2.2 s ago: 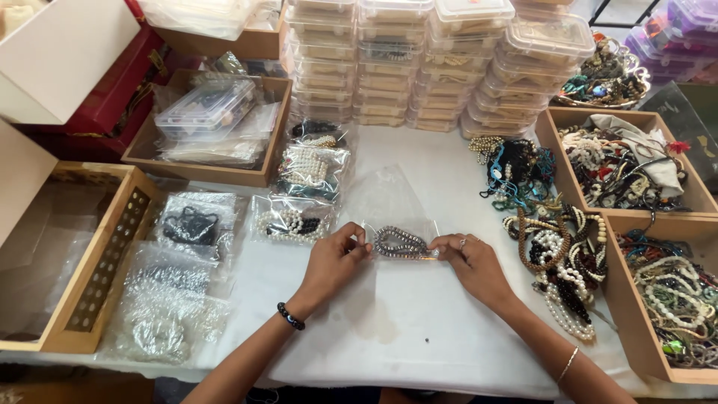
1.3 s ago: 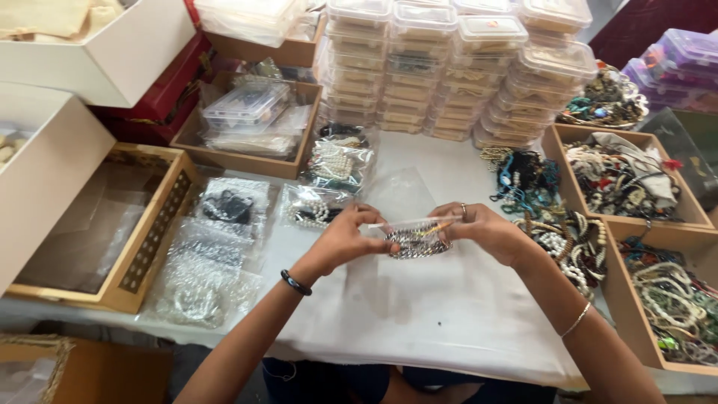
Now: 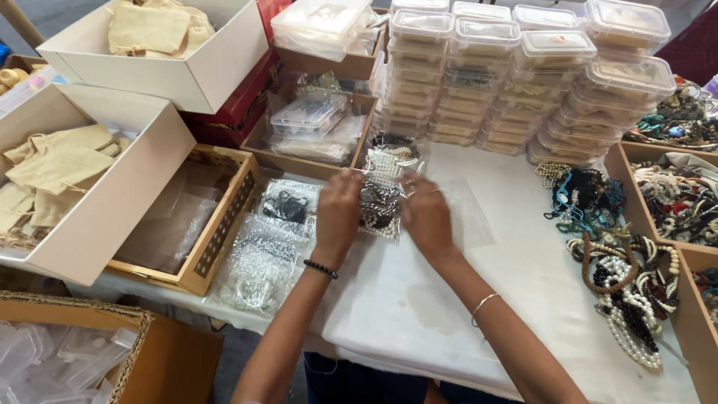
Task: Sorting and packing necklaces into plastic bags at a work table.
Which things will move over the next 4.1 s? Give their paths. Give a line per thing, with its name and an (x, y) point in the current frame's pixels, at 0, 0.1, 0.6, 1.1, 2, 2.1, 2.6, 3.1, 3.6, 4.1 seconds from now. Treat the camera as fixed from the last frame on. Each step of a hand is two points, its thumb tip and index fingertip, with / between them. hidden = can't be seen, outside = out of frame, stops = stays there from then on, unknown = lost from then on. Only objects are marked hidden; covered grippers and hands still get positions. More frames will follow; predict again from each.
clear plastic bag: (466, 215) (466, 215) (466, 215) (485, 200) (474, 199) (472, 200) (463, 208) (466, 201) (452, 209) (466, 208)
left hand: (349, 193)/(358, 173) (372, 207)/(373, 179) (375, 191)/(370, 179) (478, 254)/(472, 235) (472, 234)/(466, 230) (474, 230)/(468, 229) (464, 231)/(459, 227) (477, 246)/(470, 240) (476, 248)/(481, 219) (491, 251)/(503, 232)
right hand: (398, 207)/(402, 180) (385, 214)/(387, 186) (440, 192)/(447, 167) (486, 222)/(496, 203) (480, 233)/(529, 181) (490, 221)/(529, 182) (479, 243)/(476, 231) (462, 246)/(474, 211) (501, 272)/(473, 260) (338, 144)/(337, 124)

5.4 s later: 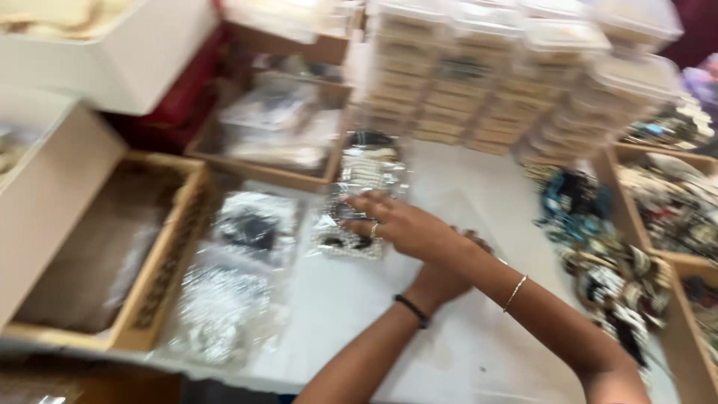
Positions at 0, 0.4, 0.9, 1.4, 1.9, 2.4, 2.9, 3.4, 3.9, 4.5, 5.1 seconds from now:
clear plastic bag: (466, 219) (475, 222) (490, 218) stops
tangle of black and turquoise necklaces: (574, 204) (574, 204) (594, 216) (537, 222) (531, 224) (504, 229) (509, 231) (511, 231) (512, 232) (513, 232) (597, 212)
left hand: (486, 269)/(485, 253) (483, 268)/(497, 250) (482, 262)/(493, 233) (480, 263)/(487, 241) (480, 263)/(484, 241) (480, 264)/(488, 243) (481, 265)/(487, 245) (483, 263)/(490, 243) (483, 262)/(485, 242) (481, 264)/(485, 243) (481, 264)/(493, 242)
right hand: (390, 228)/(344, 222) (531, 243)/(507, 224) (583, 210)/(572, 200) (520, 236)/(512, 226) (504, 245)/(500, 232) (563, 220)/(577, 198) (585, 219)/(601, 203) (487, 259)/(491, 218) (484, 259)/(490, 220) (483, 258)/(493, 215) (660, 207)/(662, 175)

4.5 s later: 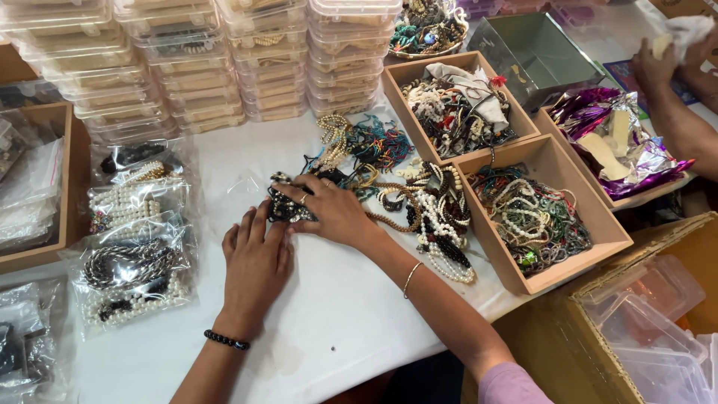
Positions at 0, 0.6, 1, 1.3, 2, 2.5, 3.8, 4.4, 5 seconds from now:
tangle of black and turquoise necklaces: (314, 189) (358, 124) (355, 133) stops
white pearl and black bead necklace: (432, 213) (432, 213) (437, 207) (456, 99) (333, 205) (333, 205) (318, 199) (274, 194) (295, 214)
white pearl and black bead necklace: (449, 256) (449, 256) (449, 256) (449, 256) (441, 251) (417, 243) (313, 215) (268, 208) (288, 224)
maroon bead necklace: (453, 208) (453, 208) (453, 208) (453, 208) (453, 208) (453, 208) (453, 208) (445, 169) (395, 189)
left hand: (286, 241)/(281, 218) (283, 242)/(286, 214) (282, 240)/(286, 213) (282, 241)/(286, 214) (281, 242)/(284, 215) (292, 231)/(285, 214) (288, 209)/(286, 192) (223, 194)/(221, 182) (293, 235)/(298, 211)
right hand: (288, 233)/(276, 186) (396, 114)/(386, 83) (442, 202)/(439, 187) (452, 98)/(456, 86) (426, 226)/(428, 221) (414, 239)/(417, 235) (344, 222)/(348, 216) (449, 166)/(444, 142) (304, 220)/(293, 198)

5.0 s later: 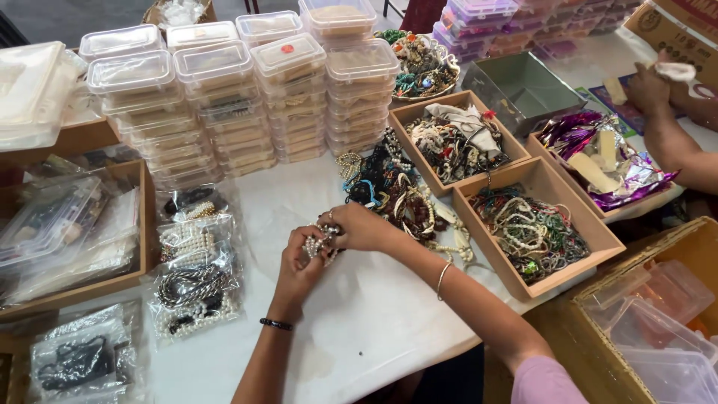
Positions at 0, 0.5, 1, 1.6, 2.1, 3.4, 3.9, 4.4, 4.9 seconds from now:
tangle of black and turquoise necklaces: (376, 176) (376, 176) (376, 176) (349, 183) (349, 192) stops
white pearl and black bead necklace: (319, 240) (360, 144) (360, 151) stops
white pearl and black bead necklace: (315, 248) (361, 152) (372, 151) stops
maroon bead necklace: (409, 210) (409, 210) (409, 210) (409, 210) (409, 210) (364, 150) (260, 218) (275, 250) (274, 251)
brown rope loop necklace: (391, 218) (391, 218) (391, 218) (391, 218) (391, 218) (350, 251) (337, 263) (349, 256) (346, 227)
chunky cream bead necklace: (451, 233) (451, 233) (451, 233) (451, 233) (431, 219) (409, 239) stops
left hand: (320, 257)/(322, 237) (313, 244)/(302, 218) (369, 287)/(356, 255) (322, 237)/(302, 221) (323, 242)/(315, 243) (287, 224)/(309, 213) (266, 232)/(277, 211) (258, 234)/(269, 218) (259, 235)/(274, 216)
right hand: (327, 244)/(317, 227) (365, 157)/(374, 144) (288, 221)/(286, 216) (342, 206)/(349, 200) (423, 183)/(429, 176) (407, 32)/(404, 38) (264, 163)/(271, 160) (356, 277)/(364, 252) (290, 261)/(295, 252)

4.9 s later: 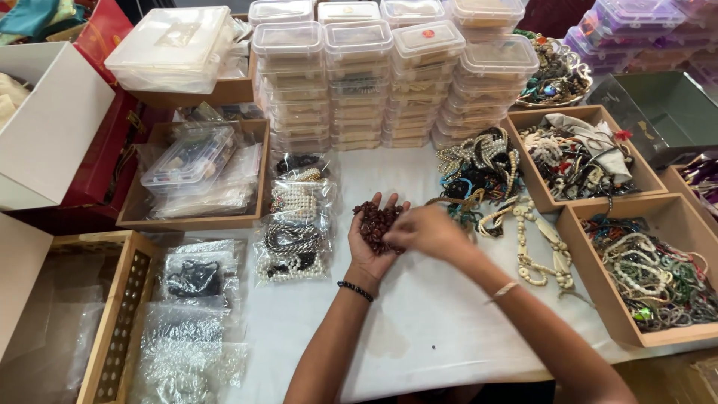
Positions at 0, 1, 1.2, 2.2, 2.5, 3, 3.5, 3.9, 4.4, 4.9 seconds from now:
clear plastic bag: (365, 208) (365, 208) (365, 208) (365, 208) (365, 208) (365, 208) (378, 220) (386, 222) (376, 224) (380, 221)
maroon bead necklace: (378, 226) (437, 164) (429, 216) (438, 239) (432, 250) (433, 250) (487, 224) (503, 218) (487, 239) (472, 245)
left hand: (363, 209)/(379, 195) (358, 207)/(377, 201) (372, 202)/(402, 193) (391, 202)/(446, 223) (388, 203)/(441, 219) (397, 207)/(440, 244) (426, 273)/(413, 237) (401, 266)/(399, 264) (408, 258)/(406, 254) (421, 250)/(417, 245)
right hand: (389, 239)/(393, 232) (502, 77)/(467, 104) (441, 183)/(435, 192) (432, 227)/(416, 218) (428, 255)/(410, 250) (441, 249)/(421, 213) (466, 225)/(456, 190) (485, 203)/(482, 176) (469, 227)/(457, 198) (453, 243)/(440, 214)

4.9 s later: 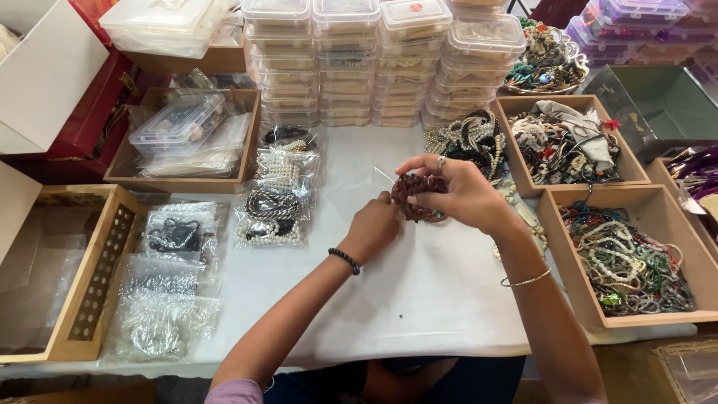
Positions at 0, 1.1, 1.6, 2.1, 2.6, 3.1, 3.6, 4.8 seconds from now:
clear plastic bag: (365, 195) (362, 190) (363, 186) (374, 200) (376, 190) (384, 190) (392, 201) (395, 189)
maroon bead necklace: (420, 195) (398, 227) (388, 218) (377, 209) (381, 199) (384, 194) (390, 221) (403, 210)
left hand: (396, 220)/(393, 216) (394, 209)/(398, 205) (398, 215)/(399, 209) (354, 244)/(354, 231) (372, 221)/(373, 216) (376, 186)/(375, 181) (334, 184)/(338, 178) (380, 215)/(389, 208)
right hand: (412, 201)/(403, 174) (396, 251)/(399, 229) (372, 251)/(379, 227) (424, 230)/(415, 228) (415, 210)/(413, 206) (407, 196)/(409, 188) (430, 176)/(429, 166) (421, 204)/(412, 188)

